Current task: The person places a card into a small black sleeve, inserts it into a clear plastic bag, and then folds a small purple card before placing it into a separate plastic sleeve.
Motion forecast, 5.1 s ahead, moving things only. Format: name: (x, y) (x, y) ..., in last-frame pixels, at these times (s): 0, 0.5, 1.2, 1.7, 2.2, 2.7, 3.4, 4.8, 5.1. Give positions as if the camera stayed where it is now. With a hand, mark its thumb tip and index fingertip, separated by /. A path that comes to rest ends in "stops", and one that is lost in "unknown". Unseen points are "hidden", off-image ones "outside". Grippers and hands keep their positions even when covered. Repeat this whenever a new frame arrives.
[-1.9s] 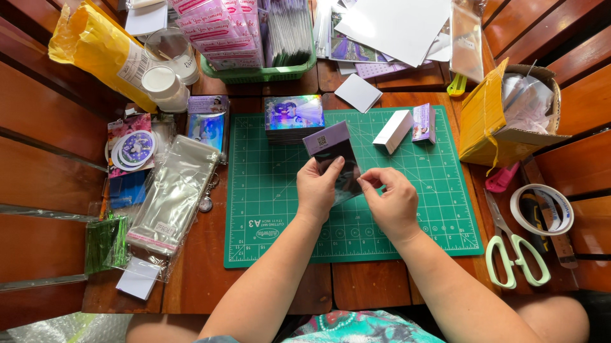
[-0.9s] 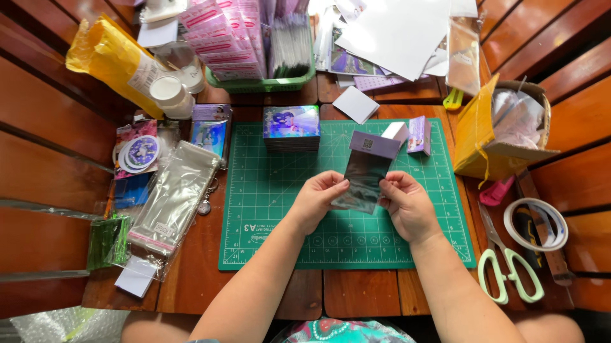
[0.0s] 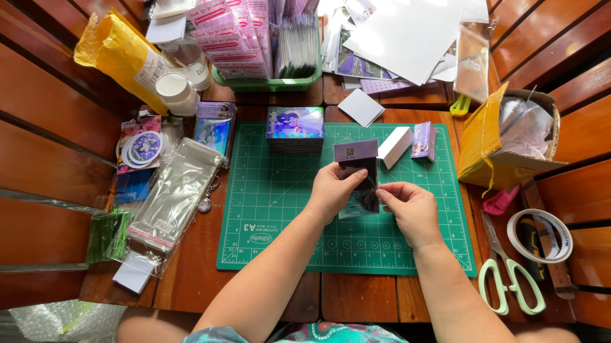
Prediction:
black-backed photo card with purple header in clear sleeve: (357, 178) (358, 178) (359, 179) (350, 168) (350, 171) (363, 182) (365, 190) (351, 165) (350, 161)
left hand: (369, 172)/(364, 167) (370, 171)/(366, 166) (369, 175)/(366, 168) (358, 160)/(354, 161) (359, 160)/(354, 159) (371, 174)/(370, 166) (362, 159)/(358, 170) (349, 161)/(348, 157) (354, 164)/(351, 155)
right hand: (377, 191)/(380, 186) (375, 187)/(378, 173) (374, 192)/(376, 190) (365, 206)/(368, 207) (371, 225)/(373, 224) (395, 166)/(393, 155) (376, 165)/(377, 161) (359, 188)/(360, 172) (357, 195)/(360, 195)

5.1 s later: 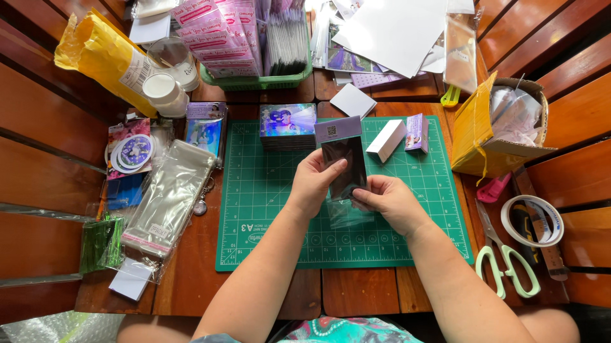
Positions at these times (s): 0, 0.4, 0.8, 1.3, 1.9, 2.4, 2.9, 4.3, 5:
black-backed photo card with purple header in clear sleeve: (343, 158) (345, 158) (345, 159) (345, 158) (342, 155) (342, 157) (352, 163) (348, 157) (360, 164)
left hand: (347, 161)/(343, 152) (350, 162)/(345, 151) (351, 162)/(347, 151) (351, 162)/(348, 151) (346, 157)/(342, 148) (344, 156)/(341, 148) (352, 168)/(353, 154) (344, 152)/(350, 146) (359, 205)/(362, 160)
right hand: (351, 191)/(354, 191) (351, 191)/(354, 192) (351, 191)/(353, 191) (351, 190)/(352, 190) (350, 195)/(352, 189) (366, 198)/(359, 191) (364, 189)/(368, 183) (354, 223)/(354, 213) (355, 187)/(360, 178)

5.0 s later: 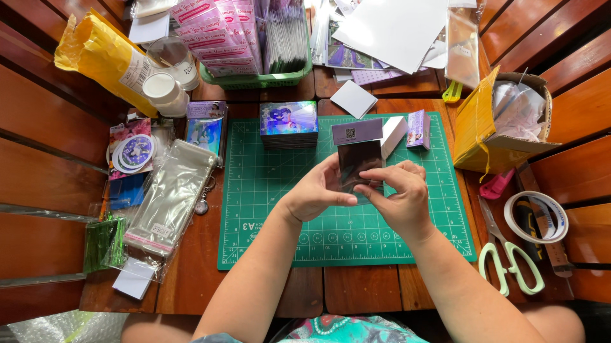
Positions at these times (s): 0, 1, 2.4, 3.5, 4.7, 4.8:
black-backed photo card with purple header in clear sleeve: (360, 161) (364, 160) (367, 160) (358, 167) (387, 153) (387, 154)
left hand: (359, 202)/(361, 157) (358, 204)/(366, 157) (359, 188)/(370, 157) (357, 179)/(359, 165) (347, 177)/(344, 167) (348, 180)/(345, 172)
right hand: (355, 184)/(360, 175) (362, 184)/(371, 171) (368, 184)/(381, 160) (375, 182)/(375, 181) (391, 172)/(395, 173) (389, 170)/(394, 171)

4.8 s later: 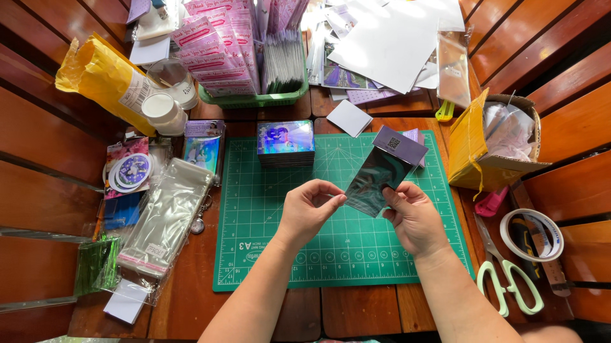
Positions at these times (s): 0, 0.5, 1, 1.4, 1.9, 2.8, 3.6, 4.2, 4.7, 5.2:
black-backed photo card with purple header in clear sleeve: (384, 172) (378, 173) (373, 175) (361, 172) (363, 167) (374, 171) (371, 182) (356, 175) (352, 175) (360, 178)
left hand: (345, 199)/(343, 191) (342, 196)/(342, 193) (336, 187)/(337, 184) (326, 186)/(330, 180) (322, 186)/(330, 176) (313, 185)/(341, 188) (348, 199)/(345, 183) (337, 192)/(335, 184) stops
right hand: (385, 189)/(391, 189) (386, 188)/(387, 188) (366, 200)/(372, 193) (346, 206)/(352, 204) (351, 211)/(360, 198) (389, 179)/(391, 179) (396, 189)/(368, 181) (366, 196)/(368, 181) (366, 197)/(369, 192) (372, 203)/(375, 195)

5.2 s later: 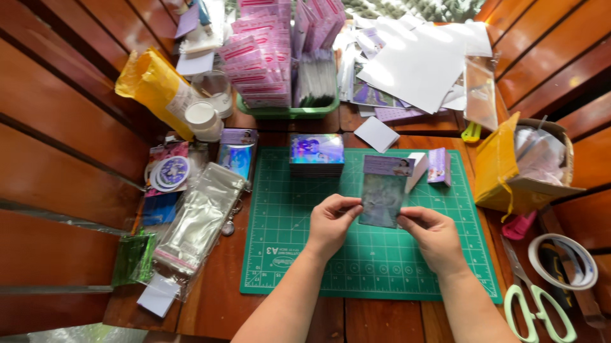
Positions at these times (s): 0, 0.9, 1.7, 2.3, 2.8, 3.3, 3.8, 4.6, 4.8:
black-backed photo card with purple header in clear sleeve: (385, 191) (405, 185) (403, 185) (234, 158) stops
pack of clear plastic bags with pink strip: (200, 223) (202, 211) (159, 241) (165, 255) (166, 254) (165, 254) (167, 254) (174, 250) (172, 249)
left hand: (363, 208)/(361, 199) (188, 210)/(166, 195) (142, 225)/(152, 231) (247, 237)/(248, 230) (245, 239)/(247, 235) (245, 239)/(247, 237) (235, 228)/(236, 218) (219, 217)/(215, 223) (221, 217)/(216, 223)
right hand: (397, 217)/(400, 209) (412, 217)/(413, 209) (410, 218)/(410, 210) (243, 174)/(247, 173) (236, 172)/(244, 161) (252, 207)/(256, 208) (357, 213)/(357, 215) (355, 210)/(360, 210) (356, 210)/(359, 210)

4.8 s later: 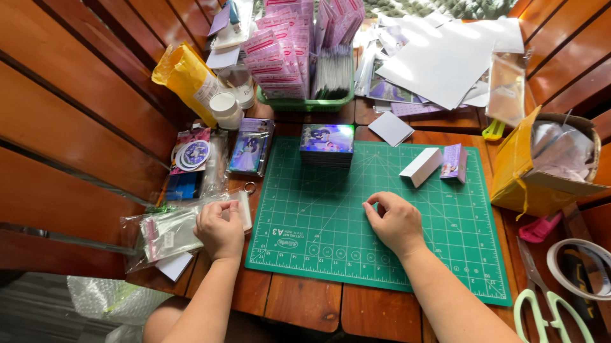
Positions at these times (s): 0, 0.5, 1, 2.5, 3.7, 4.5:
single clear plastic bag: hidden hidden hidden (360, 204) (366, 195) (343, 202)
left hand: (237, 204)/(232, 209) (220, 201)/(218, 205) (233, 202)/(230, 204) (336, 201)/(333, 187) (378, 210)/(379, 198) (378, 211)/(384, 198)
right hand: (365, 205)/(369, 206) (364, 205)/(369, 206) (363, 206)/(368, 206) (402, 195)/(395, 186) (449, 180)/(460, 137) (456, 184)/(465, 146)

